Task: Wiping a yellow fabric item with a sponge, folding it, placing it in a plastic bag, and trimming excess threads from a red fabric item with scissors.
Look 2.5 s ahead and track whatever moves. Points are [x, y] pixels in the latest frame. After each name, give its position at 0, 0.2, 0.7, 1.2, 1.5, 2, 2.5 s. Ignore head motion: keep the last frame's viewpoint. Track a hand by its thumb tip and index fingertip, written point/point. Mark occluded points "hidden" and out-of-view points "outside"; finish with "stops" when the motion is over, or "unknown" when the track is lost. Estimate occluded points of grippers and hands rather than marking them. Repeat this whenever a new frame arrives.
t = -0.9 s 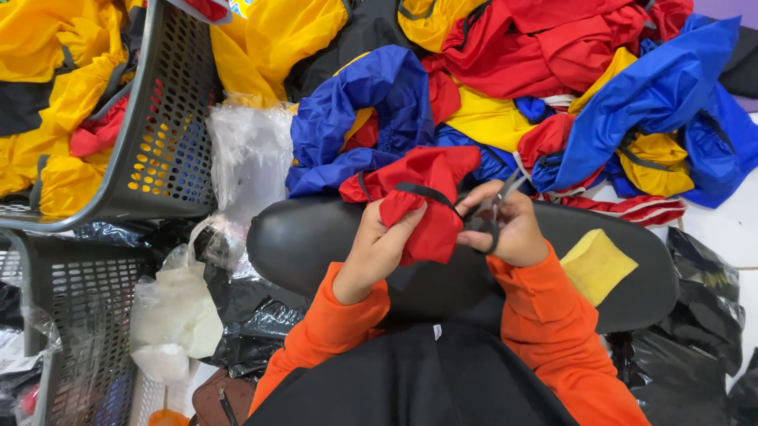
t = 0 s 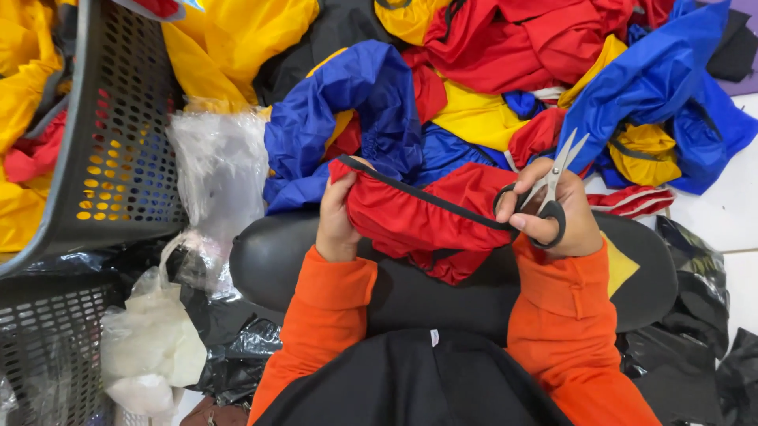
red fabric cover with black trim: [429, 220] [426, 214] [429, 202] [433, 203] [433, 203] [436, 214] [441, 212]
black-handled scissors: [548, 187] [554, 182] [501, 174] [505, 181] [487, 187] [488, 188] [503, 185]
left hand: [360, 174]/[367, 164] [358, 167]/[368, 152] [457, 254]/[450, 185] [448, 211]/[444, 204] [451, 217]/[447, 201] [412, 182]/[425, 211] [429, 183]/[433, 207]
right hand: [511, 219]/[521, 191] [512, 217]/[525, 180] [466, 200]/[478, 169] [469, 197]/[485, 170] [450, 210]/[466, 174] [459, 203]/[469, 177] [474, 193]/[485, 171]

